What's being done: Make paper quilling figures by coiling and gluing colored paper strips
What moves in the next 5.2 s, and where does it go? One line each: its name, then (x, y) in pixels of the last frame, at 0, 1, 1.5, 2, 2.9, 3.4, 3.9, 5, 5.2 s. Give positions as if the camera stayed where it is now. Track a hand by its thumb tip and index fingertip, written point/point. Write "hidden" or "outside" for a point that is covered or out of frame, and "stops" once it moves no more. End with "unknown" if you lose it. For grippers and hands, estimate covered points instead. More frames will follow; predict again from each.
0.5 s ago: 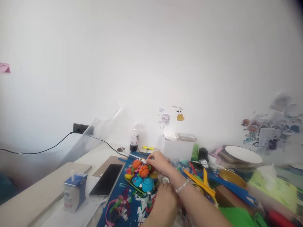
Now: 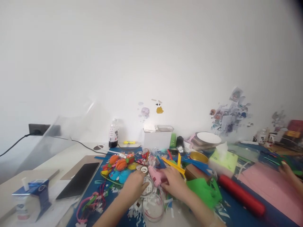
crumpled white tissue: hidden (153, 208) (153, 208) (153, 208) (161, 189) (161, 190) (161, 187) (163, 188) (164, 189)
pink glue gun: (156, 175) (160, 179) (159, 179) (164, 176) stops
left hand: (147, 181)/(147, 177) (100, 226)/(96, 202) outside/(127, 209) outside/(137, 215) (140, 215)/(145, 197) (139, 205)/(142, 193) (126, 201)/(136, 190) outside/(149, 225) outside
right hand: (163, 181)/(160, 172) (168, 179)/(164, 176) (167, 178)/(164, 177) (148, 212)/(143, 208) (162, 195)/(150, 185) (161, 195)/(149, 186) stops

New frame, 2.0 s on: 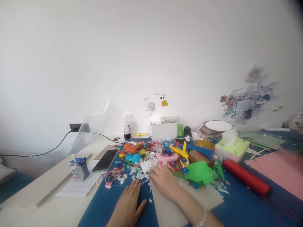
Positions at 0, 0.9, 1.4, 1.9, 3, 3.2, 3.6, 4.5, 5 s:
crumpled white tissue: (145, 168) (153, 160) (152, 161) (153, 159) (154, 160) (155, 160) (156, 161) (154, 160) (155, 158)
left hand: (146, 202)/(144, 184) (146, 184)/(150, 173) (146, 178)/(149, 171) (135, 174)/(144, 168) (146, 193)/(152, 190) (149, 203)/(157, 194) (138, 183)/(140, 185) (146, 191)/(148, 175) (151, 181)/(151, 169)
right hand: (151, 182)/(148, 179) (163, 171)/(153, 164) stops

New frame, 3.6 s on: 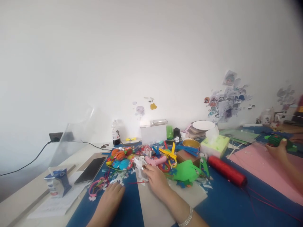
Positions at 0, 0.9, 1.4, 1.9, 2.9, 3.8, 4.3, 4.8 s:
crumpled white tissue: (140, 165) (140, 165) (140, 163) (139, 164) (140, 164) (144, 160) stops
thin red strip: (137, 183) (137, 183) (137, 183) (137, 183) (137, 183) (142, 179) stops
left hand: (125, 191)/(127, 193) (134, 198)/(136, 181) (139, 187)/(140, 174) (139, 183)/(139, 172) (128, 182)/(128, 182) (141, 183)/(146, 178) (128, 181)/(130, 185) (139, 184)/(141, 179)
right hand: (150, 175)/(140, 170) (150, 176)/(140, 171) (151, 175)/(141, 170) (151, 174)/(141, 170) (151, 175)/(141, 170) (153, 169)/(144, 162) stops

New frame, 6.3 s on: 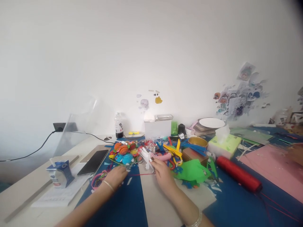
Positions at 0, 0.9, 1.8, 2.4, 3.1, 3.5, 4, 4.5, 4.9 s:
small white ribbed coil: hidden hidden (148, 167) (151, 163) (149, 163) (132, 150) hidden hidden hidden
crumpled white tissue: (147, 156) (146, 157) hidden hidden hidden (134, 170) stops
left hand: (125, 174)/(129, 177) (133, 166)/(139, 163) (148, 168)/(145, 172) (151, 166)/(152, 167) (152, 167)/(153, 161) (136, 151)/(136, 145) (129, 147)/(133, 147) unknown
right hand: (157, 169)/(147, 160) (156, 169)/(146, 161) (147, 170)/(148, 170) (153, 164)/(153, 169) (152, 165)/(149, 167) (169, 154)/(166, 153) (167, 157)/(163, 156) (160, 166)/(155, 166) (178, 156)/(176, 155)

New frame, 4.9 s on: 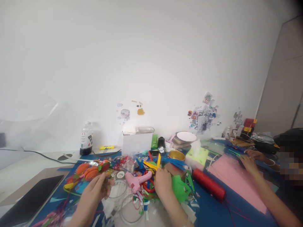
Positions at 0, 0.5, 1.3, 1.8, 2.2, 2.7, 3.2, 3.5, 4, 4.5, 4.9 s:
scissors with red and yellow handles: (149, 181) (152, 172) (152, 151) (159, 150) (148, 150) (125, 146) (120, 154) (131, 164) (138, 171) (136, 173) (142, 173)
folded yellow paper strips: (153, 166) (152, 159) (144, 146) (143, 152) (151, 150) (150, 157) stops
left hand: (108, 172)/(112, 177) (109, 173)/(113, 179) (147, 148)/(149, 155) (145, 146)/(145, 152) (151, 145)/(147, 156) (127, 144)/(123, 155) (120, 155)/(117, 166) (131, 169)/(127, 179) (135, 175)/(132, 180) (133, 175)/(130, 182) (135, 180)/(135, 184)
right hand: (160, 175)/(158, 173) (159, 168)/(156, 162) (161, 158)/(156, 154) (170, 158)/(165, 159) (160, 158)/(159, 157) (162, 151)/(159, 153) (139, 162)/(140, 160) (138, 165)/(139, 172) (143, 168)/(141, 173) (145, 168)/(144, 175) (149, 164)/(149, 171)

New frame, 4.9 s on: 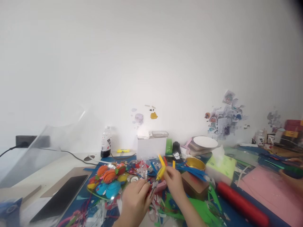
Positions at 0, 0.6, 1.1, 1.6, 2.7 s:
scissors with red and yellow handles: (157, 180) (119, 158) (113, 159) (120, 159) (140, 167)
left hand: (151, 187)/(150, 191) (121, 163)/(122, 174) (116, 161)/(120, 170) (122, 165)/(125, 171) (142, 172)/(140, 179)
right hand: (164, 170)/(165, 178) (182, 161)/(181, 171) (171, 165)/(168, 169) (167, 166)/(168, 173) (169, 170)/(169, 173)

